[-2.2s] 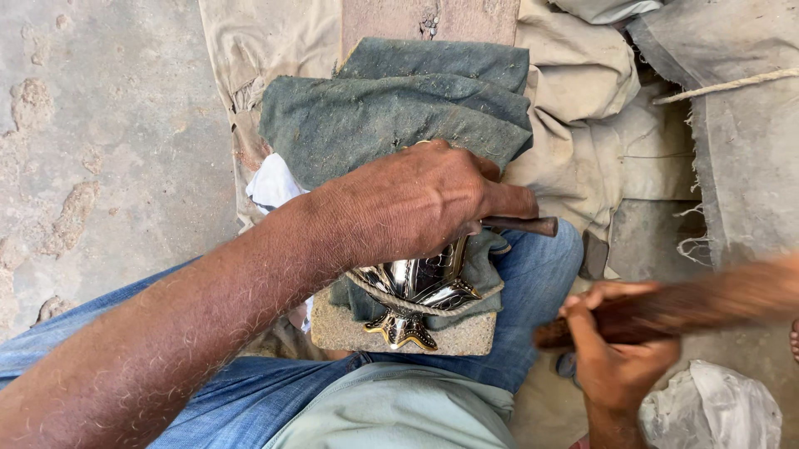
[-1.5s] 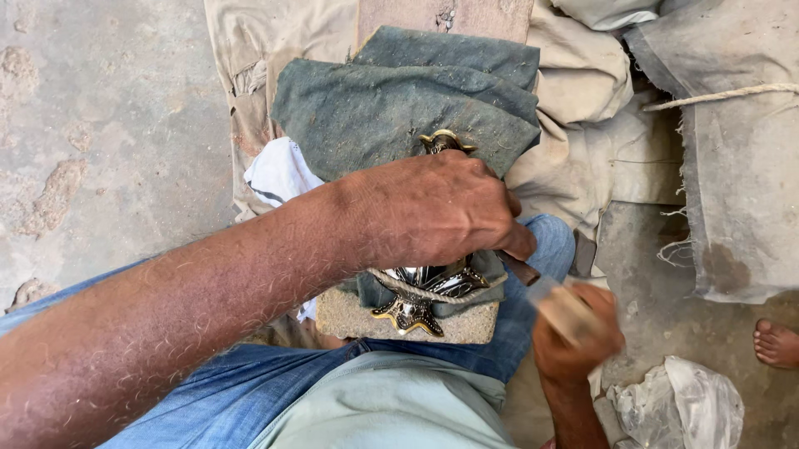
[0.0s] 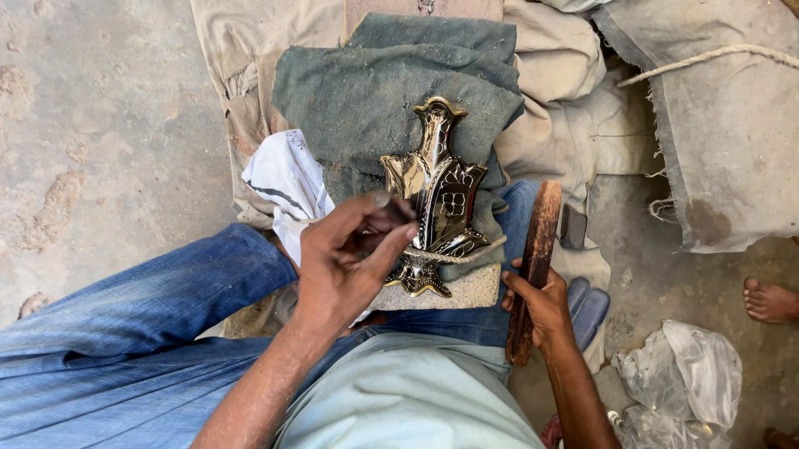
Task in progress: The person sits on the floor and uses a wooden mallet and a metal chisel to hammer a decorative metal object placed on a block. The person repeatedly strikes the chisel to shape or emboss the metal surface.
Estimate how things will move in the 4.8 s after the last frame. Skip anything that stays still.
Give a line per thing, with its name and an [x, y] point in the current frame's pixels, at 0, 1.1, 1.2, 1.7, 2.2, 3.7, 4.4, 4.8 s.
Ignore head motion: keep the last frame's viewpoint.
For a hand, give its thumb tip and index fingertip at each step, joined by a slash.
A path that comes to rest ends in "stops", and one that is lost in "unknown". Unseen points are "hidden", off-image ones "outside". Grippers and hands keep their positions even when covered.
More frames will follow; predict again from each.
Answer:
wooden stick mallet: [534, 268] [577, 103] [533, 157] [508, 133] [662, 95] [552, 290] [556, 175] [518, 111]
metal chisel: [396, 213] [472, 172] [468, 175] [429, 172] [421, 174] [510, 233] [452, 183] [422, 184]
left hand: [410, 232]/[403, 208] [455, 200]/[476, 151] [453, 203]/[477, 155] [439, 205]/[424, 161] [440, 200]/[415, 162] [482, 218]/[514, 218] [450, 209]/[450, 159] [438, 211]/[414, 185]
right hand: [509, 275]/[516, 264] [587, 189]/[589, 146] [595, 196]/[594, 158] [606, 163]/[574, 106] [580, 135]/[608, 69] [513, 299]/[528, 295] [613, 207]/[609, 153] [602, 171]/[572, 103]

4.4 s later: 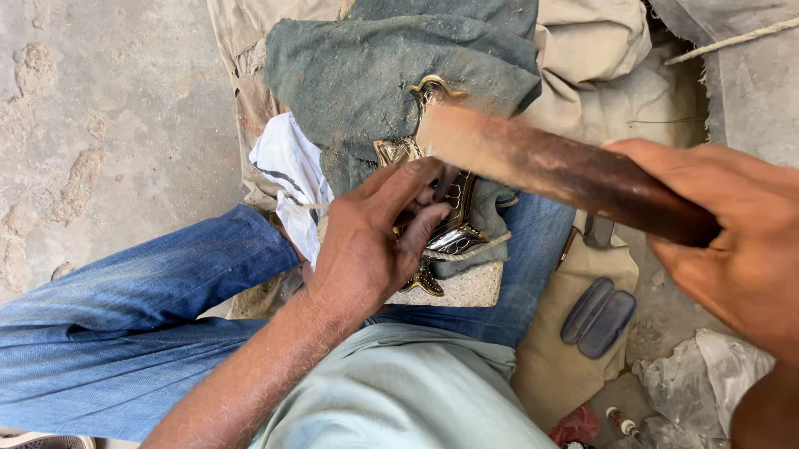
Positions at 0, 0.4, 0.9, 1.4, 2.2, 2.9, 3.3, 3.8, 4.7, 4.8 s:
wooden stick mallet: [568, 171] [513, 101] [563, 79] [483, 164] [587, 230] [574, 330] [623, 275] [622, 143] [751, 103] [624, 88]
metal chisel: [443, 183] [414, 183] [400, 183] [437, 192] [499, 206] [514, 265] [451, 173] [422, 180] [415, 191] [412, 195]
left hand: [442, 212]/[440, 157] [433, 212]/[406, 184] [429, 205]/[399, 195] [437, 211]/[409, 187] [476, 226]/[509, 183] [489, 246]/[527, 255] [458, 207]/[466, 157] [438, 212]/[418, 172] [440, 214]/[414, 200] [441, 215]/[413, 205]
right hand: [634, 209]/[631, 146] [615, 171]/[576, 92] [574, 176]/[580, 102] [595, 191]/[580, 145] [594, 283]/[617, 268] [532, 305]/[555, 304] [547, 291]/[565, 278] [640, 223]/[661, 169] [613, 194]/[649, 119] [604, 186]/[646, 107]

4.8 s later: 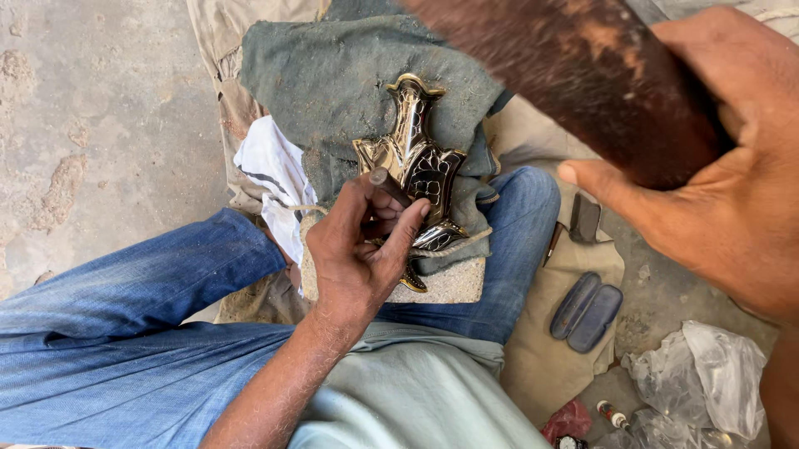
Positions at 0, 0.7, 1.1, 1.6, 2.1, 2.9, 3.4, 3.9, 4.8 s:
wooden stick mallet: [587, 69] [568, 176] [524, 251] [496, 255] [527, 249] [644, 222] [627, 306] [630, 273] [562, 134]
metal chisel: [393, 190] [434, 189] [298, 163] [304, 185] [489, 137] [518, 163] [528, 191] [513, 170] [482, 116]
left hand: [423, 208]/[394, 200] [437, 216]/[432, 174] [331, 194]/[309, 176] [335, 213]/[319, 199] [480, 163]/[511, 124] [472, 156]/[531, 141] [513, 162]/[550, 181] [493, 148]/[543, 152] [460, 145]/[495, 90]
right hand: [576, 171]/[609, 87] [624, 242]/[649, 223] [493, 286]/[501, 272] [471, 284]/[475, 270] [492, 280]/[506, 257] [555, 260]/[574, 250] [535, 272]/[548, 281] [528, 291]/[569, 257] [597, 187]/[613, 125]

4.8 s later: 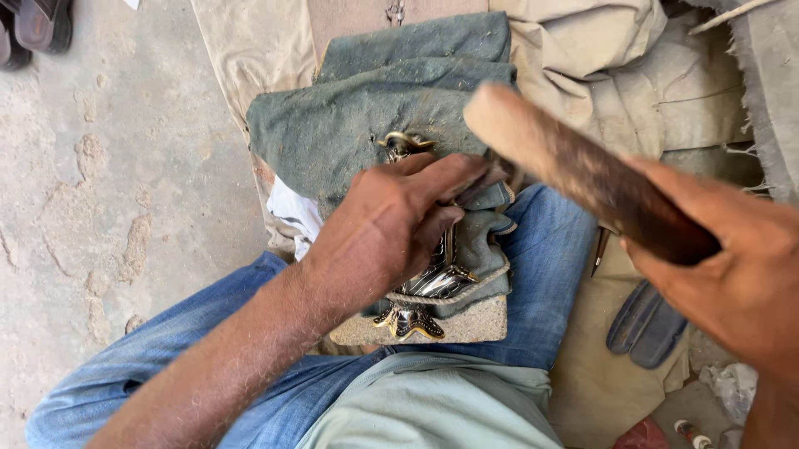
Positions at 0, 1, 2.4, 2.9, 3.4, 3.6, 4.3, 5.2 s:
wooden stick mallet: [587, 175] [524, 181] [623, 280] [724, 275] [740, 113] [596, 156] [673, 287] [676, 238]
metal chisel: [481, 185] hidden [485, 323] [455, 170] [472, 160] [486, 172] [522, 244] [514, 202]
blue-grey glasses case: [648, 324] [648, 324] [699, 372] [664, 392] stops
left hand: [462, 214]/[491, 159] [423, 221]/[393, 186] [499, 330]/[496, 313] [453, 210]/[452, 160] [455, 195]/[479, 134] [463, 197]/[492, 143] [492, 211]/[554, 224] [490, 220]/[539, 181]
right hand: [635, 231]/[647, 163] [658, 241]/[632, 128] [640, 315]/[645, 313] [656, 301]/[689, 290] [627, 217]/[651, 204] [630, 231]/[647, 194] [593, 299]/[608, 305] [608, 280]/[629, 266]

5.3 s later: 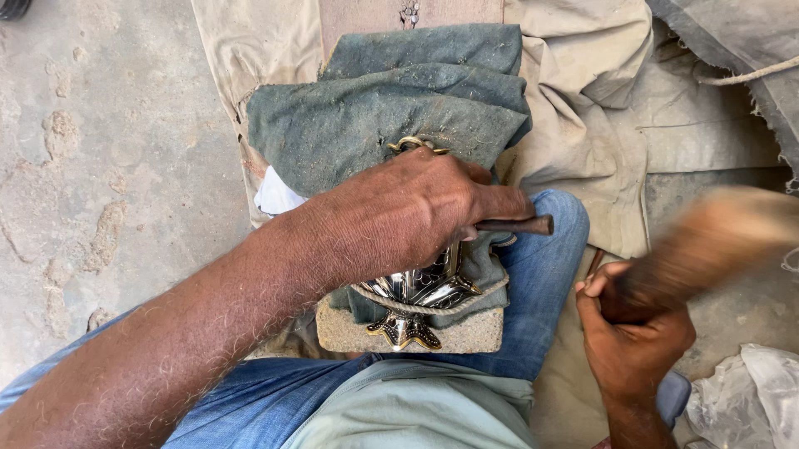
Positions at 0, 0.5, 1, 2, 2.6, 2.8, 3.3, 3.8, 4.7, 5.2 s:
wooden stick mallet: [699, 256] [708, 189] [680, 73] [772, 81] [697, 218] [703, 275] [670, 271] [715, 110] [476, 164] [561, 82]
metal chisel: [512, 224] [500, 197] [445, 178] [409, 185] [501, 225] [501, 236] [456, 195] [427, 188] [378, 204] [420, 193]
left hand: [489, 230]/[539, 206] [466, 221]/[507, 171] [439, 218]/[441, 162] [425, 225]/[401, 175] [470, 222]/[531, 197] [472, 235]/[523, 214] [447, 222]/[477, 195] [422, 228]/[423, 166] [403, 222]/[368, 193] [428, 235]/[408, 183]
right hand: [582, 282]/[611, 271] [607, 244]/[629, 211] [636, 156]/[644, 106] [685, 199]/[658, 150] [593, 277]/[615, 260] [573, 289]/[592, 279] [557, 291]/[585, 277] [617, 241]/[660, 199] [597, 160]/[539, 92] [585, 169]/[597, 117]

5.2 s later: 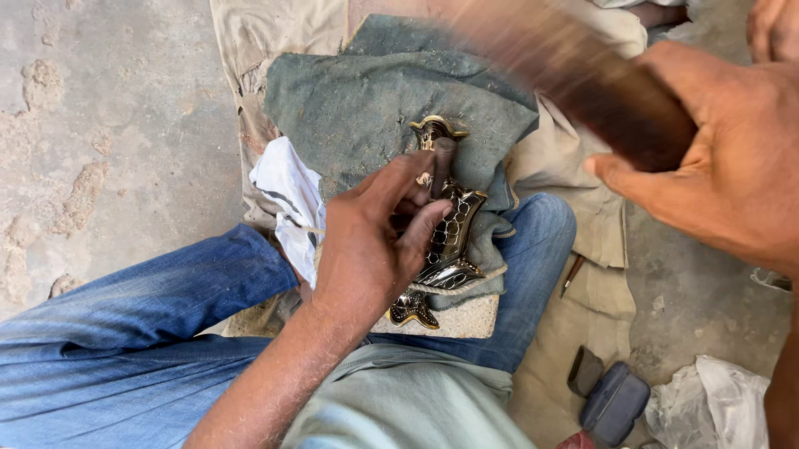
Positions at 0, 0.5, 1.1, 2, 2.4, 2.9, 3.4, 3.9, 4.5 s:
wooden stick mallet: [581, 75] [686, 163] [644, 352] [618, 98] [610, 73] [448, 133] [523, 78] [570, 177] [676, 329]
metal chisel: [441, 168] [484, 195] [504, 268] [429, 169] [424, 175] [384, 198] [413, 183] [465, 195] [496, 268]
left hand: [444, 210]/[431, 158] [463, 220]/[489, 173] [478, 242]/[520, 252] [430, 209]/[421, 152] [428, 213]/[414, 159] [414, 216]/[382, 202] [429, 219]/[407, 175] [451, 228]/[466, 179] [463, 241]/[509, 246]
right hand: [595, 157]/[610, 109] [597, 269]/[620, 252] [552, 301]/[561, 318] [628, 191]/[656, 113] [643, 117]/[612, 79] [573, 169]/[534, 77] [567, 156]/[560, 73] [614, 244]/[628, 205] [563, 291]/[596, 295]

